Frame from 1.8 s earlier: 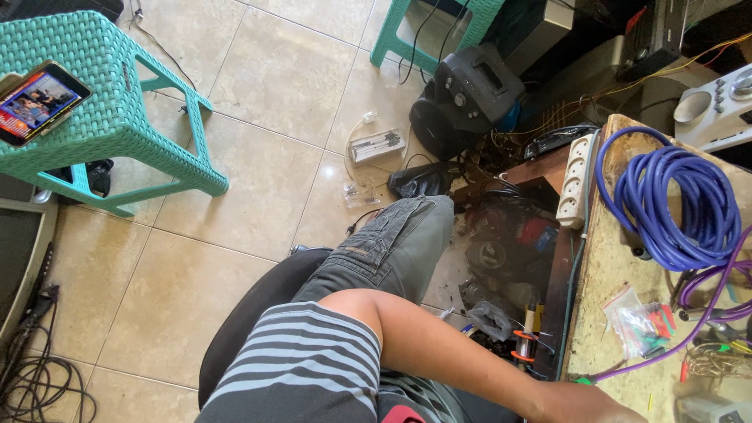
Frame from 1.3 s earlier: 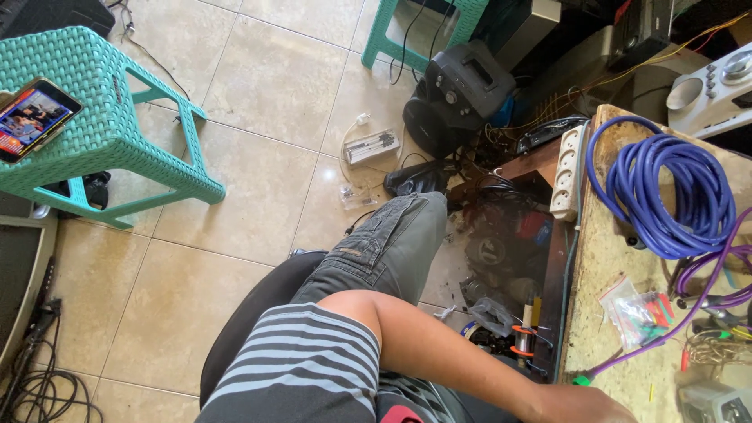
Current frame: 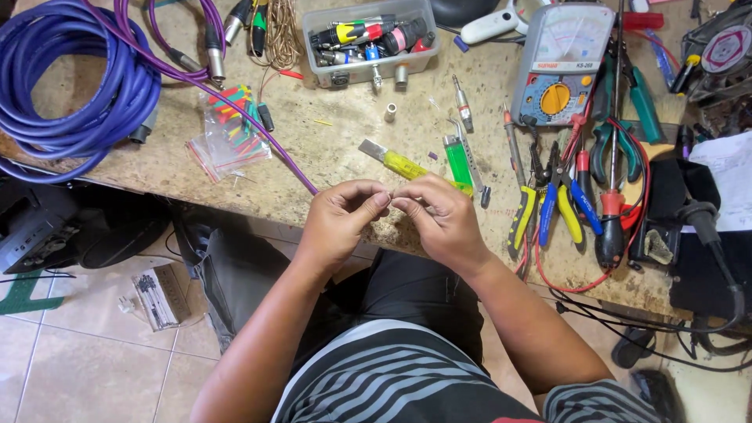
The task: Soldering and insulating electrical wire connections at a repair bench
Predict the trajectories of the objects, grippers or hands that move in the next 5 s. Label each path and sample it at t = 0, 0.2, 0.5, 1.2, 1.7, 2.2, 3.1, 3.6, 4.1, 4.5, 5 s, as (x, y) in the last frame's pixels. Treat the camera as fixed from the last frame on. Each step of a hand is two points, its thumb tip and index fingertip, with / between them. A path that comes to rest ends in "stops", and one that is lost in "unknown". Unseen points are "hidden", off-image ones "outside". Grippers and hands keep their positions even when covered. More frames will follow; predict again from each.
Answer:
left hand: (386, 193)/(388, 189) (385, 196)/(386, 191) (384, 195)/(386, 190) (384, 201)/(385, 182) (391, 204)/(380, 175) (391, 216)/(389, 196) (398, 222)/(399, 190) (398, 228)/(403, 195) (397, 227)/(400, 193) (395, 219)/(391, 184) (391, 212)/(386, 186)
right hand: (395, 194)/(390, 193) (394, 193)/(388, 199) (412, 184)/(393, 185) (391, 195)/(389, 191) (407, 183)/(400, 185) (399, 207)/(394, 206) (425, 200)/(421, 196) (407, 218)/(408, 215) (406, 206)/(404, 214) (397, 216)/(399, 206) (393, 212)/(396, 206)

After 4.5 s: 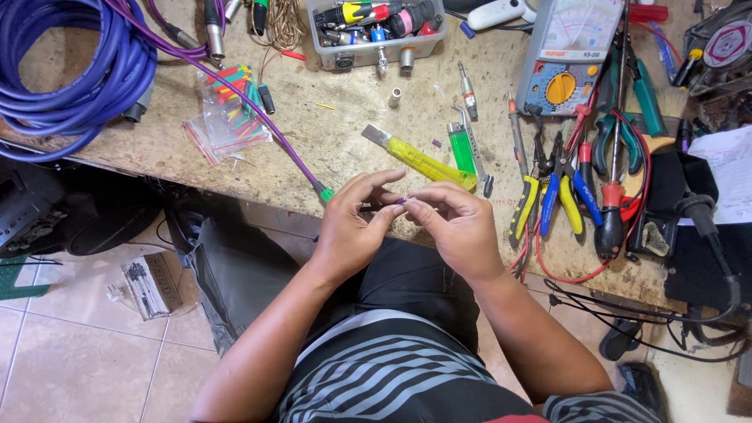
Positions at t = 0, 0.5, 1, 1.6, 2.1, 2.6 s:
left hand: (406, 206)/(403, 170) (401, 198)/(398, 172) (405, 199)/(406, 173) (414, 203)/(408, 185) (407, 200)/(401, 189) (391, 191)/(391, 192)
right hand: (407, 203)/(409, 193) (405, 198)/(408, 192) (417, 188)/(412, 183) (409, 192)/(408, 196) (409, 191)/(407, 198) (419, 184)/(417, 194)

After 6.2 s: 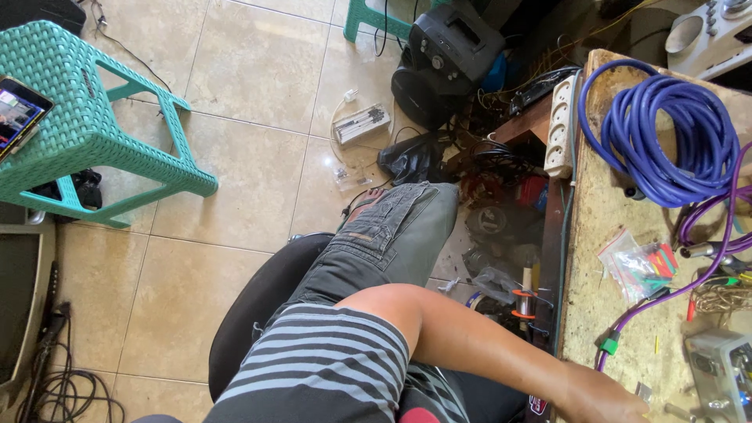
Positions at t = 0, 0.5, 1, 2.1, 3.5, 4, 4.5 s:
thin purple audio cable with green band: (703, 280) (582, 256) (675, 290) (673, 277) (664, 276) stops
left hand: outside (578, 399)/(577, 397) outside (658, 418)/(647, 416) (651, 418)/(639, 412) stops

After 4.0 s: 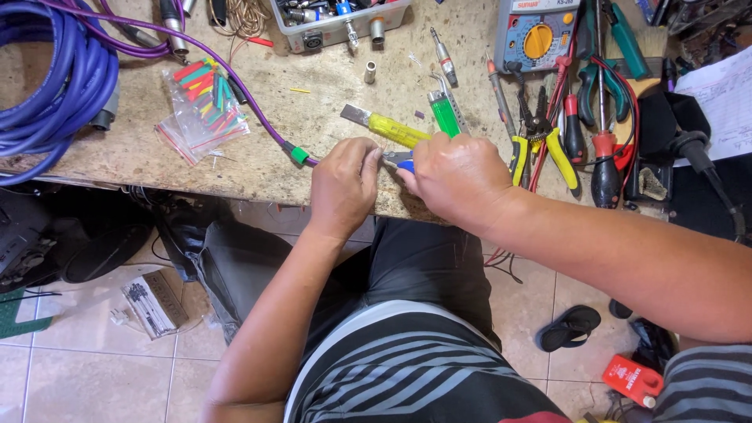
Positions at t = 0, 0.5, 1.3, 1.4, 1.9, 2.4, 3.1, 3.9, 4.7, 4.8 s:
thin purple audio cable with green band: (235, 79) (235, 80) (234, 72) (238, 71) (240, 75) (244, 75) (224, 88) (220, 93) (206, 83) (205, 82)
blue-handled flush cutters: (405, 163) (399, 156) (476, 111) (480, 107) (502, 103) stops
yellow-handled wire stripper: (536, 137) (536, 137) (536, 137) (536, 137) (536, 137) (536, 137) (536, 137) (530, 146) (564, 123) (563, 122)
left hand: (378, 149)/(375, 153) (380, 152)/(378, 154) (352, 188)/(351, 186) (339, 222)/(336, 220) (297, 245)/(290, 237) (254, 192)/(259, 177) (367, 148)/(371, 126) (351, 157)/(350, 134) (340, 153)/(346, 134) (338, 154)/(345, 135)
right hand: (403, 171)/(436, 161) (410, 168)/(429, 145) (469, 126)/(490, 90) (472, 118)/(492, 84) (515, 134)/(530, 114) (632, 95)/(635, 87) outside/(612, 1) (514, 144)/(535, 134) (593, 155)/(580, 165) (601, 150)/(578, 155)

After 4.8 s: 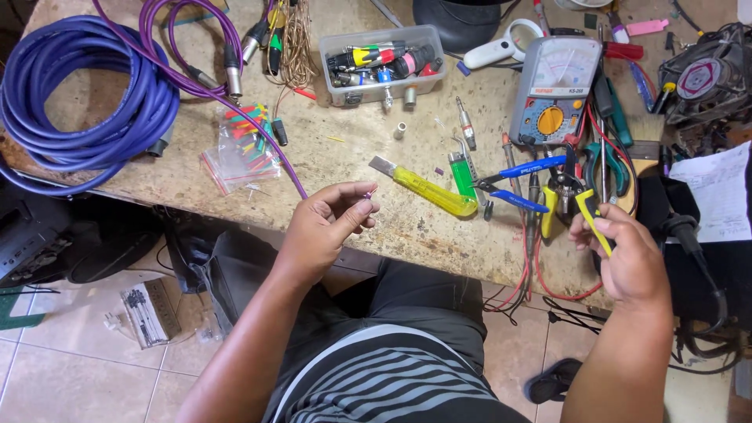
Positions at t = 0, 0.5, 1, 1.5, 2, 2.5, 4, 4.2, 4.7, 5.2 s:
thin purple audio cable with green band: (251, 122) (253, 124) (260, 133) (256, 126) (267, 140) (272, 140) (271, 122) stops
yellow-handled wire stripper: (568, 196) (577, 183) (546, 191) (545, 195) (545, 195) (554, 197) (426, 233) (432, 231) (429, 234) (428, 236)
left hand: (369, 205)/(375, 188) (370, 203)/(382, 192) (379, 202)/(383, 192) (375, 205)/(380, 197) (387, 227)/(396, 211) (377, 222)/(388, 209) (391, 202)/(394, 185) (392, 201)/(400, 183) (387, 208)/(400, 191) (387, 213)/(399, 194)
right hand: (600, 225)/(579, 226) (591, 199)/(604, 199) (506, 214)/(524, 213) (401, 203)/(396, 204) (409, 208)/(401, 225) (532, 209)/(566, 201) (434, 247)/(417, 253) (439, 242)/(421, 251) (435, 247)/(415, 250) (434, 251)/(414, 254)

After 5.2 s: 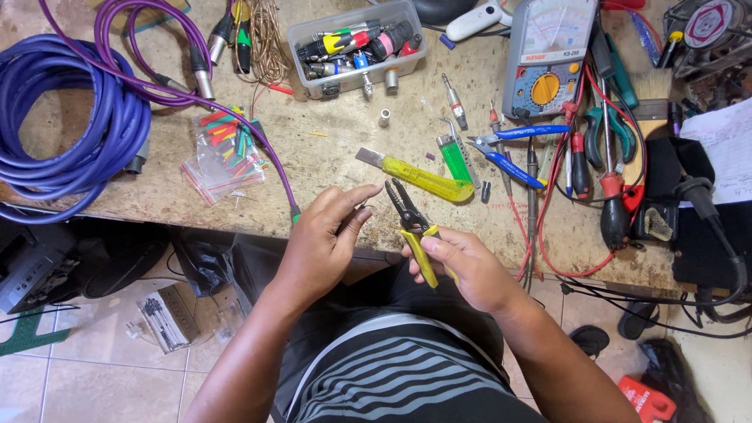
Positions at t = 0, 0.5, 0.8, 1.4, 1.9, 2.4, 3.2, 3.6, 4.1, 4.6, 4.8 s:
yellow-handled wire stripper: (417, 228) (420, 228) (420, 228) (421, 231) (434, 214) (419, 219) (415, 220) (416, 233) (414, 223) (406, 248) (404, 249)
left hand: (368, 210)/(379, 189) (378, 213)/(383, 192) (374, 209)/(384, 185) (380, 218)/(386, 197) (372, 219)/(378, 212) (370, 224)/(376, 213) (379, 225)/(384, 206) (370, 227)/(367, 196) (370, 221)/(372, 206) stops
right hand: (426, 243)/(406, 246) (429, 243)/(410, 247) (429, 242)/(409, 247) (429, 244)/(410, 249) (426, 264)/(414, 194) (412, 260)/(396, 192) (415, 265)/(398, 195) (410, 276)/(396, 205) (409, 267)/(395, 215) (407, 270)/(400, 275) (405, 270)/(399, 274)

